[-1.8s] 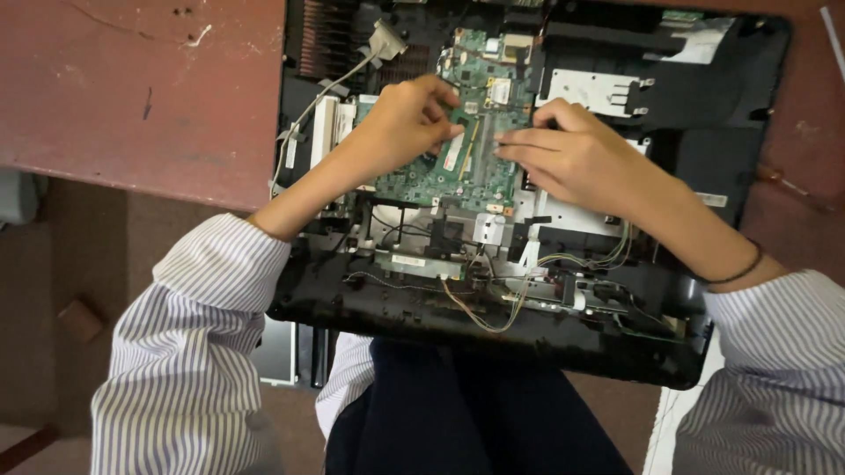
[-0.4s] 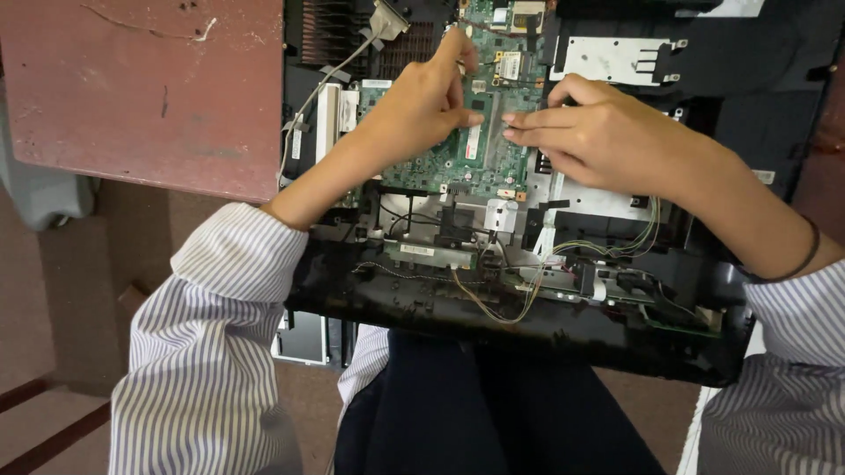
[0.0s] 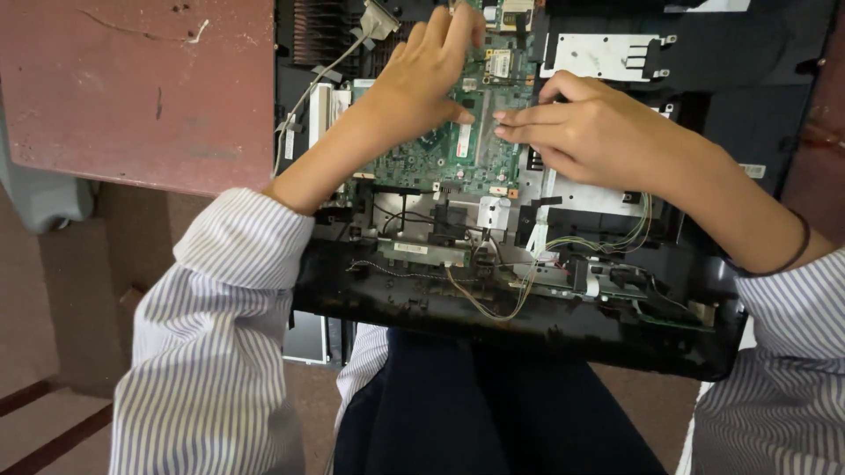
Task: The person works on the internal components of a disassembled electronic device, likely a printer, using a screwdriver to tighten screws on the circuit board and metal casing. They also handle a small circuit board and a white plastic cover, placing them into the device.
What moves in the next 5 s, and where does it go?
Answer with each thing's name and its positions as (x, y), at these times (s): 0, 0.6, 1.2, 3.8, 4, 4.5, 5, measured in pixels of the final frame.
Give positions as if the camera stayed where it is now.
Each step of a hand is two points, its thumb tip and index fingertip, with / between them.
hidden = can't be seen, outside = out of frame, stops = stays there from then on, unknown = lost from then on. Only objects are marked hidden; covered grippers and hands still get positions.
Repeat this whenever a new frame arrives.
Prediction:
green RAM module: (466, 129) (468, 131) (470, 128) (489, 124) (489, 124) hidden hidden
silver-white shield cover with black pad: hidden hidden hidden (266, 245) (216, 265) (498, 122) (488, 65)
left hand: (464, 121)/(470, 53) (470, 138)/(464, 57) (468, 144)/(474, 60) (291, 245)/(270, 241) (251, 266)/(220, 268) (422, 240)/(394, 130) (484, 126)/(505, 73)
right hand: (535, 147)/(500, 130) (542, 154)/(504, 128) (533, 150)/(499, 128) outside outside outside outside

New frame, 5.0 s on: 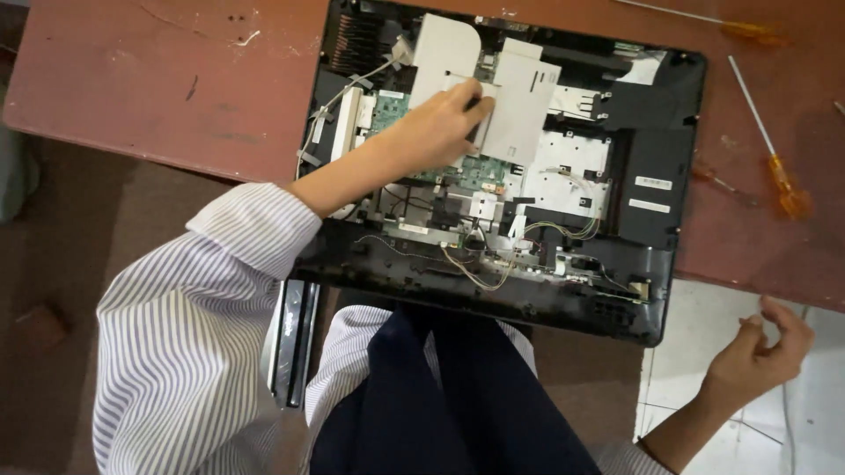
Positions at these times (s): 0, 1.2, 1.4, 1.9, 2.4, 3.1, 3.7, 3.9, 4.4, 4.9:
silver-white shield cover with black pad: (481, 95) (443, 96) (438, 96) (438, 99) (441, 100) (438, 99) (443, 104) stops
gray display cable with flat connector: (338, 94) (338, 94) (351, 58) (345, 77) (348, 76) (338, 63) (331, 88) stops
left hand: (473, 142)/(493, 103) (370, 92)/(368, 53) (369, 85)/(367, 51) (365, 76)/(353, 62) (353, 79)/(337, 76) (327, 61)/(328, 65) (412, 142)/(413, 84) (425, 174)/(440, 92) (409, 166)/(424, 92) (414, 166)/(433, 94)
right hand: (760, 322)/(766, 301) (435, 155)/(435, 106) (431, 154)/(428, 104) (433, 154)/(428, 108) (436, 157)/(432, 110) stops

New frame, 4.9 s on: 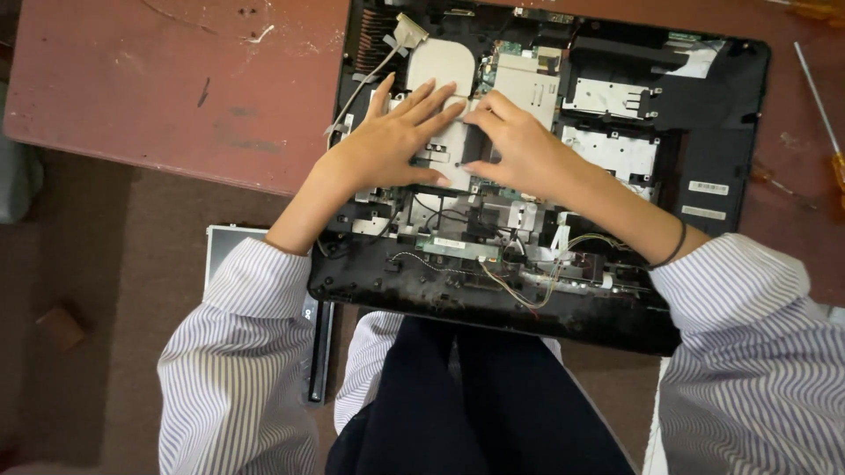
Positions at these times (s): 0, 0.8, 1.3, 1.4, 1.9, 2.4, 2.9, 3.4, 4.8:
long orange-handled screwdriver: (830, 132) (830, 132) (830, 132) (830, 132) (830, 132) (830, 132) outside (704, 110) (467, 149)
right hand: (465, 171)/(464, 119) (467, 166)/(462, 115) (470, 172)/(460, 122) (469, 165)/(461, 122) (473, 162)/(474, 120) (799, 110)/outside outside outside/(827, 17) (510, 119)/(499, 80)

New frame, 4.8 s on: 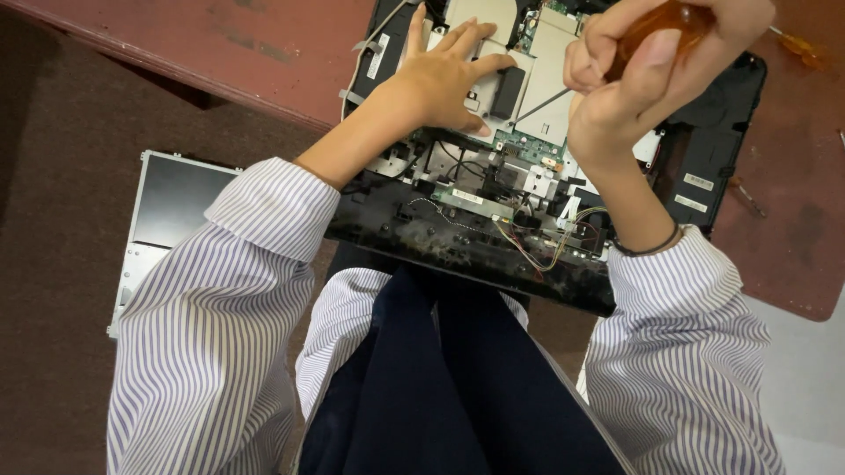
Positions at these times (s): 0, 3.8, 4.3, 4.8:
long orange-handled screwdriver: (594, 73) hidden (612, 137) (686, 15)

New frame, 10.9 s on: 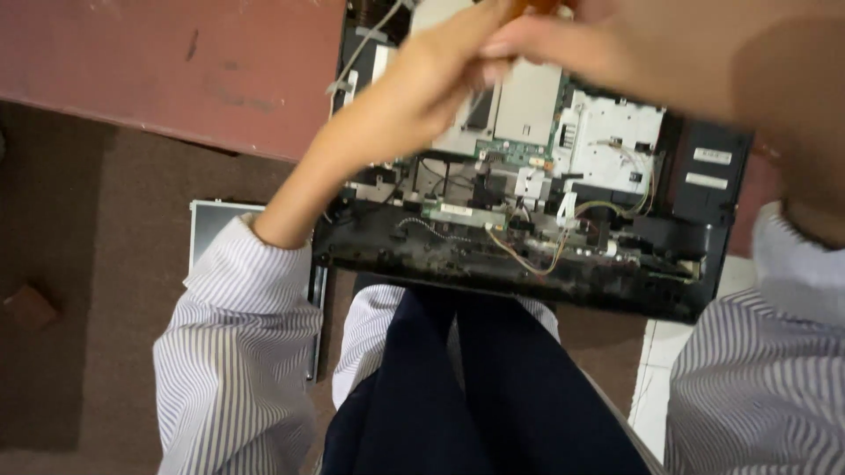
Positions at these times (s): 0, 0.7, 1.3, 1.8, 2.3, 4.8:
long orange-handled screwdriver: (508, 40) outside (609, 39) (618, 59) (566, 8) (557, 2)
left hand: (505, 62)/(539, 1) (464, 59)/(484, 27) (470, 124)/(498, 62) (472, 121)/(497, 60) (474, 121)/(500, 60) (585, 7)/outside
right hand: (491, 33)/(529, 38) outside (688, 14)/(719, 21) (687, 56)/(726, 46) (626, 15)/(605, 7) unknown

